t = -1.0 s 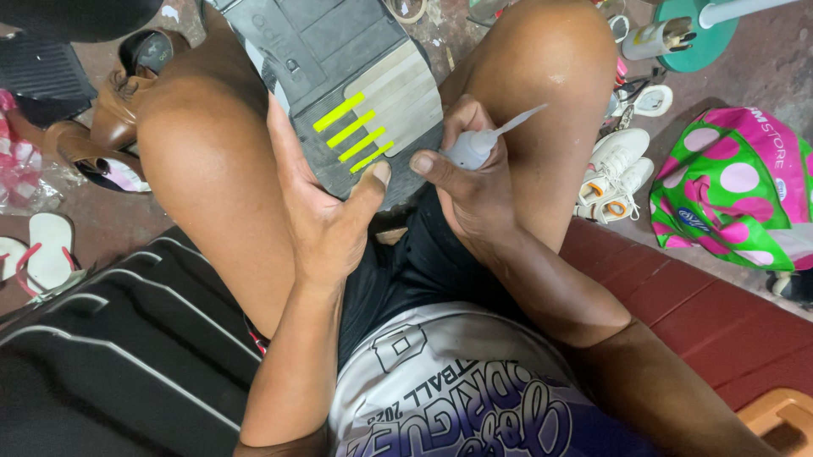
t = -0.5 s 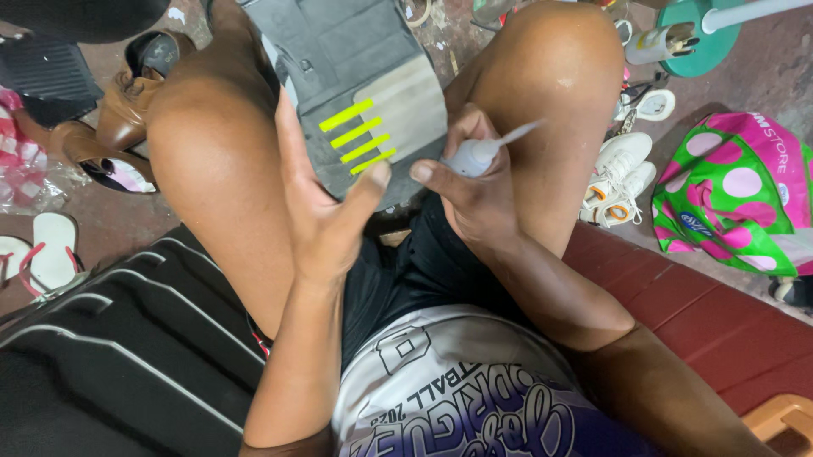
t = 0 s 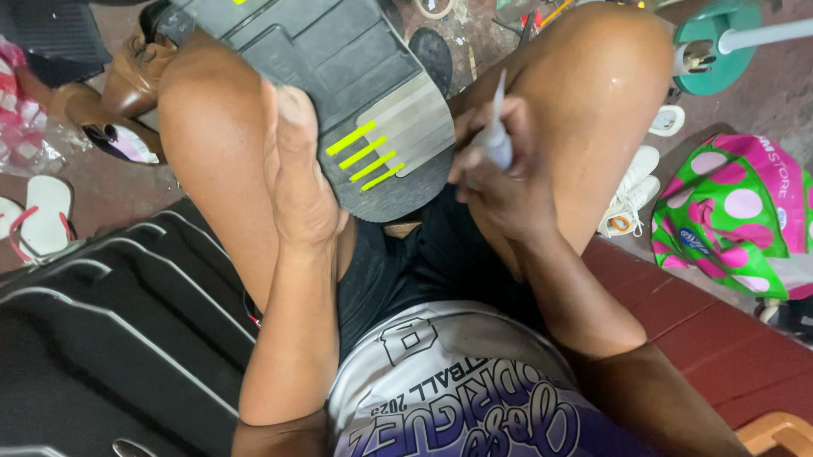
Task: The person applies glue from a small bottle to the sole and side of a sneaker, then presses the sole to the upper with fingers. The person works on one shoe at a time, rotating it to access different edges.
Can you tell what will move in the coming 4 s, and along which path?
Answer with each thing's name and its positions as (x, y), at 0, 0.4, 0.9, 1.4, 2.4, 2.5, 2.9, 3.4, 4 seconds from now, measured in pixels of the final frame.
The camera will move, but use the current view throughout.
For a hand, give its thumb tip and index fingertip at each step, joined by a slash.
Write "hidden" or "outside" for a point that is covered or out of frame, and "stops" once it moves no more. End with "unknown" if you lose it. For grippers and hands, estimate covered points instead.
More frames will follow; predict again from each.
gray-soled sneaker with neon yellow stripes: (340, 83) (347, 81) (366, 85) (371, 84) (372, 85) (373, 83) (380, 79) (368, 79) (363, 79)
small translucent glue bottle: (493, 146) (507, 166) (508, 153) (495, 157) (536, 137) (515, 141) (484, 141) (465, 137) (461, 139)
left hand: (292, 106)/(291, 48) (302, 106)/(287, 46) (326, 101)/(317, 43) (331, 99)/(318, 40) (330, 93)/(316, 38) (334, 87)/(316, 37) (356, 93)/(334, 44) (350, 96)/(321, 54) (349, 84)/(308, 48)
right hand: (458, 145)/(476, 120) (489, 190)/(503, 143) (486, 175)/(519, 136) (470, 179)/(505, 138) (532, 148)/(555, 109) (496, 157)/(524, 113) (434, 154)/(473, 130) (412, 152)/(439, 125) (409, 161)/(442, 136)

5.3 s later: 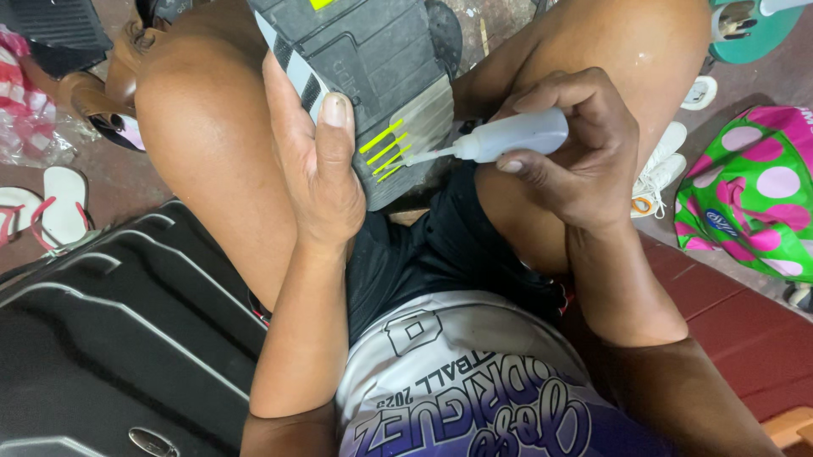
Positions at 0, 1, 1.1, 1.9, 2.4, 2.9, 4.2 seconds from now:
gray-soled sneaker with neon yellow stripes: (362, 74) (376, 76) (373, 76) (370, 59) (368, 60) (363, 60) (373, 75)
small translucent glue bottle: (514, 136) (511, 131) (525, 125) (482, 122) (473, 124) (464, 128) (517, 139)
left hand: (336, 106)/(307, 34) (352, 107)/(315, 34) (346, 105)/(316, 34) (377, 97)/(313, 38) (390, 103)/(312, 43) (381, 98)/(308, 44) (358, 109)/(318, 43)
right hand: (495, 163)/(532, 115) (496, 156)/(533, 107) (505, 145)/(545, 100) (432, 142)/(460, 123) (422, 142)/(453, 121) (412, 152)/(445, 126) (492, 164)/(518, 123)

